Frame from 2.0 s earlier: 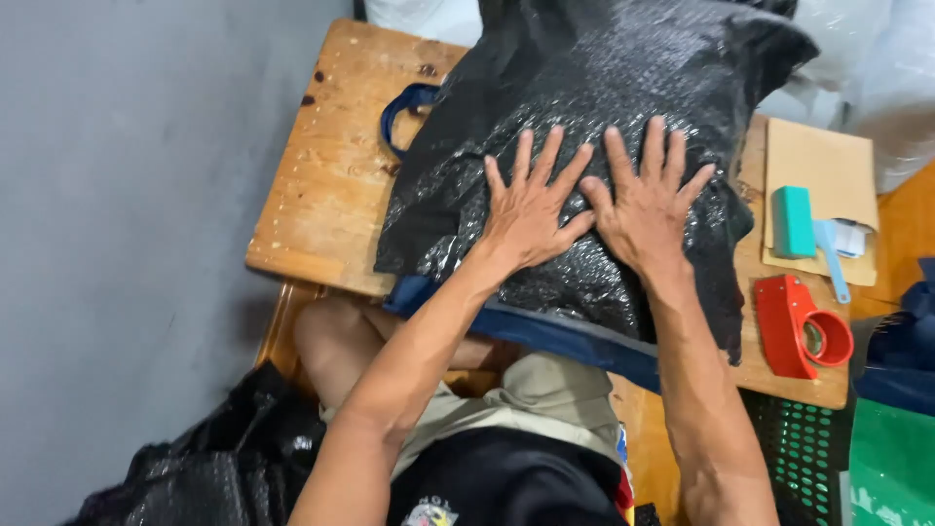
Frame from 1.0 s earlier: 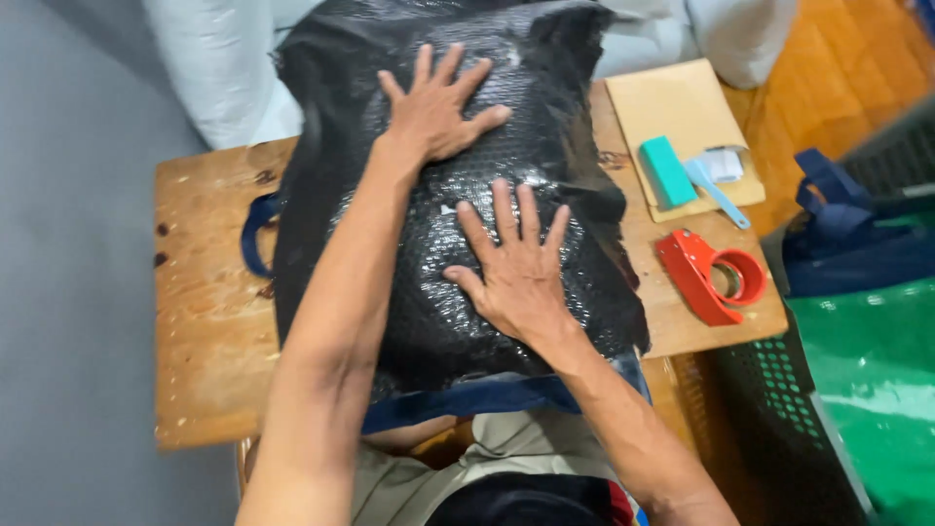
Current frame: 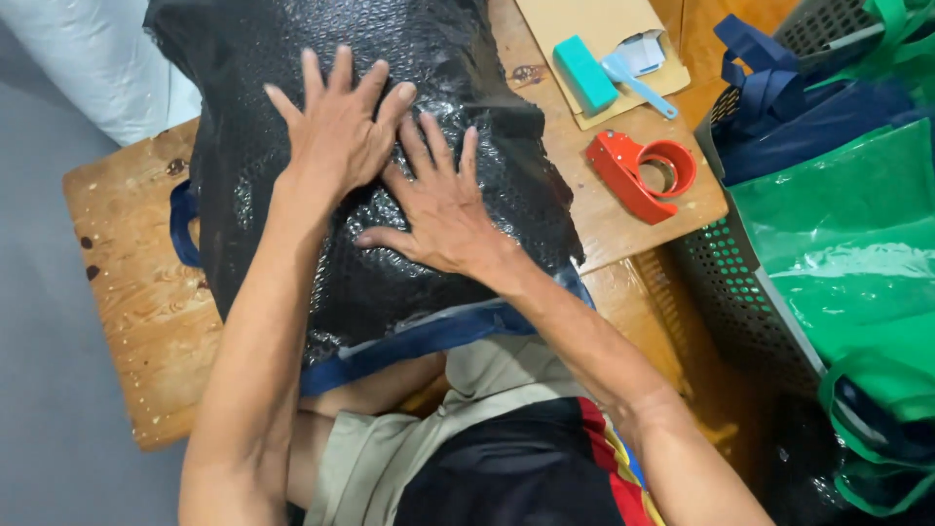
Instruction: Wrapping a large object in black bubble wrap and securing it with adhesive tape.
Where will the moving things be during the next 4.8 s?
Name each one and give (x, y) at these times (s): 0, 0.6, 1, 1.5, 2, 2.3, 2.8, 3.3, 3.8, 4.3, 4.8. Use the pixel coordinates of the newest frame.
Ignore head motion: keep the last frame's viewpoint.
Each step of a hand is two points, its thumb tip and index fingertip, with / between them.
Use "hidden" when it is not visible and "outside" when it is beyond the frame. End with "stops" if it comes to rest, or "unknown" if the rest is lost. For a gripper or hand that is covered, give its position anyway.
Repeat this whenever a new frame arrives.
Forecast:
red tape dispenser: (638, 174) (633, 162) (638, 151) (604, 322) (457, 372) (457, 390) (456, 397) (450, 394) stops
left hand: (405, 97)/(384, 67) (418, 127)/(374, 65) (441, 214)/(384, 148) (330, 380)/(377, 329) (311, 388)/(361, 331) (344, 389)/(355, 350) (325, 401)/(336, 361) (357, 391)/(360, 365) (341, 388)/(333, 364) (307, 416)/(324, 381) (354, 392)/(342, 362)
right hand: (359, 238)/(376, 148) (609, 192)/(637, 176) (610, 189)/(641, 179) (586, 380)/(576, 353) (438, 419)/(446, 410) (437, 437)/(439, 413) (430, 455)/(439, 432) (428, 445)/(440, 429) (430, 463)/(437, 422) (434, 455)/(442, 418) (441, 456)/(445, 420)

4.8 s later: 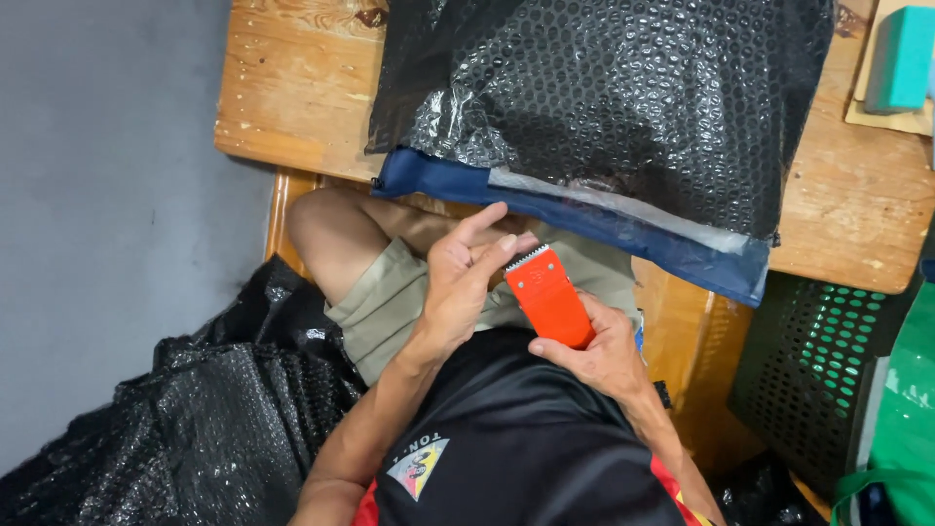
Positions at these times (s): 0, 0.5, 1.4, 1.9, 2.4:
left hand: (513, 245)/(503, 205) (517, 244)/(506, 202) (526, 241)/(512, 191) (529, 241)/(516, 192) (573, 288)/(545, 211)

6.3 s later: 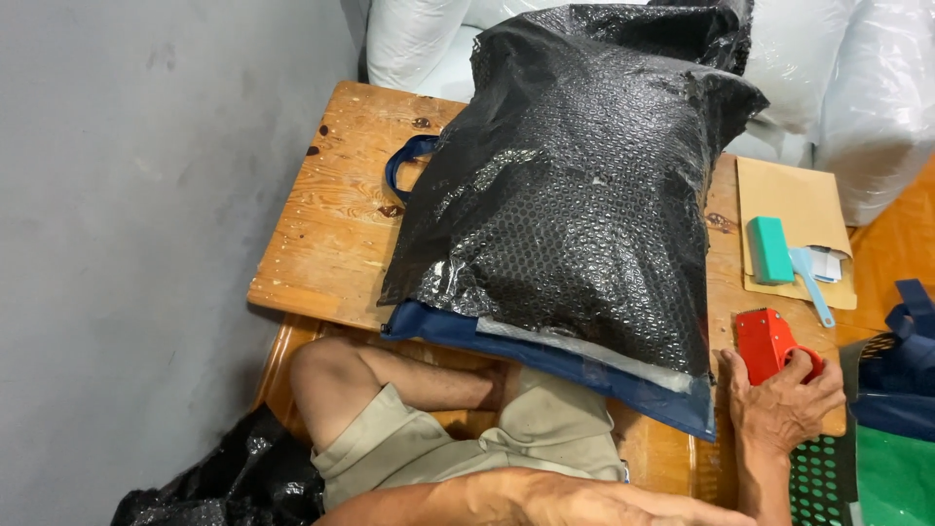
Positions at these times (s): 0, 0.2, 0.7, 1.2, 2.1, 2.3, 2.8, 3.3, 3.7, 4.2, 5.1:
strip of clear tape: hidden hidden (692, 500) (667, 456) (534, 317) (526, 312) (538, 331) (555, 346) (557, 349) (557, 361) (554, 389)
left hand: (664, 521)/(733, 525) (655, 501)/(719, 504) (637, 457)/(693, 474) (591, 417)/(663, 425) (409, 353)/(510, 292) (402, 351)/(500, 288) (479, 444)/(531, 319) (503, 461)/(537, 335) (517, 469)/(539, 342) (551, 478)/(548, 349) (557, 485)/(547, 363)
right hand: (728, 348)/(794, 354) (729, 347)/(796, 355) (732, 346)/(799, 353) (765, 353)/(829, 354) (641, 382)/(642, 357) (595, 367)/(592, 343) (568, 352)/(564, 323) (567, 362)/(564, 339) (568, 363)/(568, 351) (572, 374)/(575, 366) (557, 413)/(564, 403)

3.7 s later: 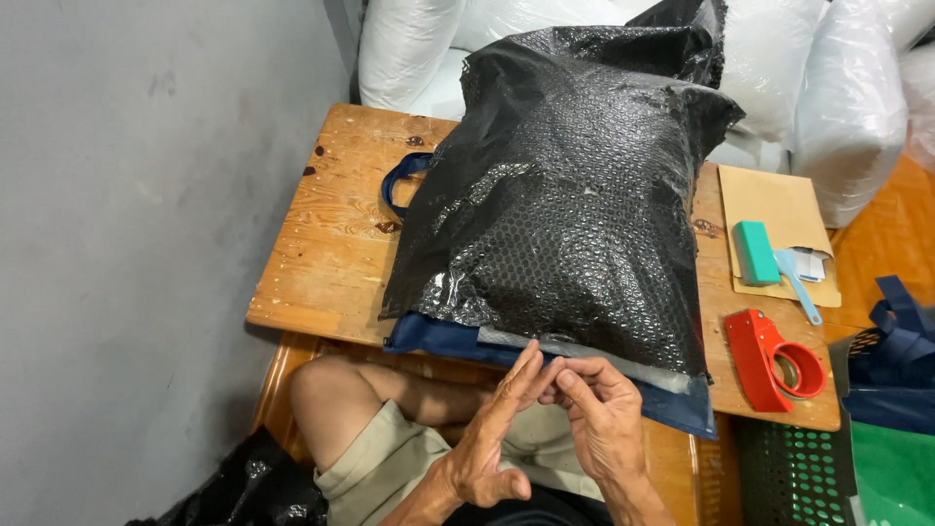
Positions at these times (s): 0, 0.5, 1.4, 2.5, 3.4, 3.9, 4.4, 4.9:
strip of clear tape: (557, 367) (557, 378) (555, 406) (581, 412) hidden hidden hidden hidden
left hand: (526, 490)/(540, 360) (558, 497)/(549, 367) (563, 504)/(549, 381) (557, 460)/(530, 356) (604, 322)/(610, 258) (593, 311)/(599, 254) (596, 286)/(602, 234) (598, 288)/(602, 234)
right hand: (567, 380)/(566, 367) (570, 390)/(574, 382) (559, 431)/(565, 420) (590, 425)/(612, 413) (657, 365)/(762, 363) (603, 296)/(657, 279) (604, 274)/(653, 250) (608, 271)/(672, 253)

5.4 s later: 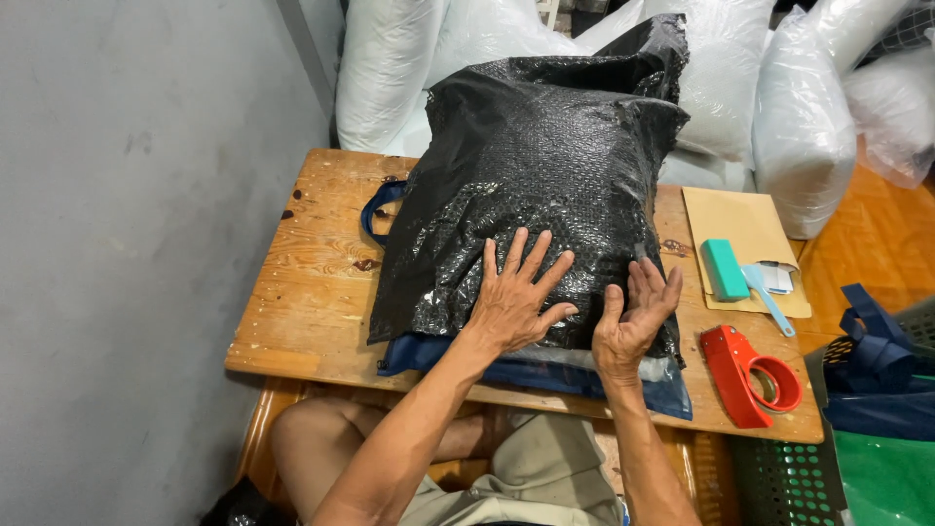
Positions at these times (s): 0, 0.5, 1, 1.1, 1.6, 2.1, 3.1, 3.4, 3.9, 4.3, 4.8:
strip of clear tape: hidden hidden hidden hidden hidden (585, 336) (565, 391) (565, 383) (561, 348) (552, 343) (550, 341)
left hand: (575, 309)/(571, 254) (573, 308)/(569, 255) (573, 308)/(569, 254) (574, 307)/(568, 254) (551, 290)/(565, 259) (562, 319)/(568, 254) (564, 321)/(579, 278) (568, 320)/(580, 279) (563, 318)/(580, 280) (561, 318)/(577, 279) (543, 343)/(578, 281)
right hand: (611, 287)/(683, 273) (620, 286)/(685, 269) (638, 285)/(695, 272) (645, 287)/(697, 274) (686, 296)/(693, 278) (610, 350)/(642, 308) (566, 392)/(593, 364) (576, 386)/(605, 362) (573, 354)/(604, 331) (563, 345)/(592, 324) (563, 343)/(591, 320)

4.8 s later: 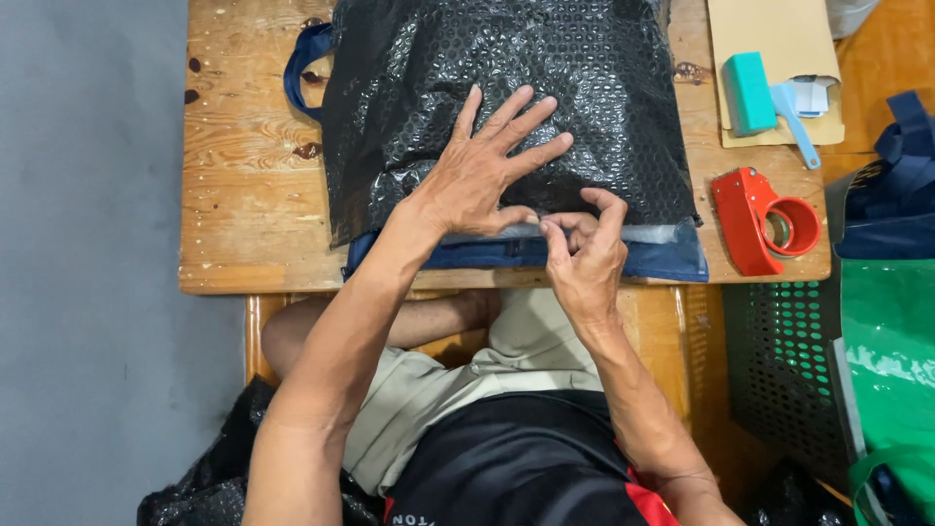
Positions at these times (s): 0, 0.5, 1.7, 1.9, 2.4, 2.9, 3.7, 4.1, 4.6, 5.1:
left hand: (528, 224)/(567, 142) (539, 225)/(567, 142) (523, 201)/(568, 148) (524, 202)/(566, 150) (526, 201)/(568, 149) (528, 195)/(569, 154) (527, 193)/(566, 155) (530, 199)/(566, 156) stops
right hand: (551, 226)/(585, 195) (580, 222)/(632, 182) (518, 250)/(584, 148) (529, 216)/(590, 151) (521, 226)/(580, 157) (521, 214)/(584, 163) (515, 232)/(575, 165) (528, 215)/(578, 167) (533, 223)/(576, 165) (518, 227)/(571, 163)

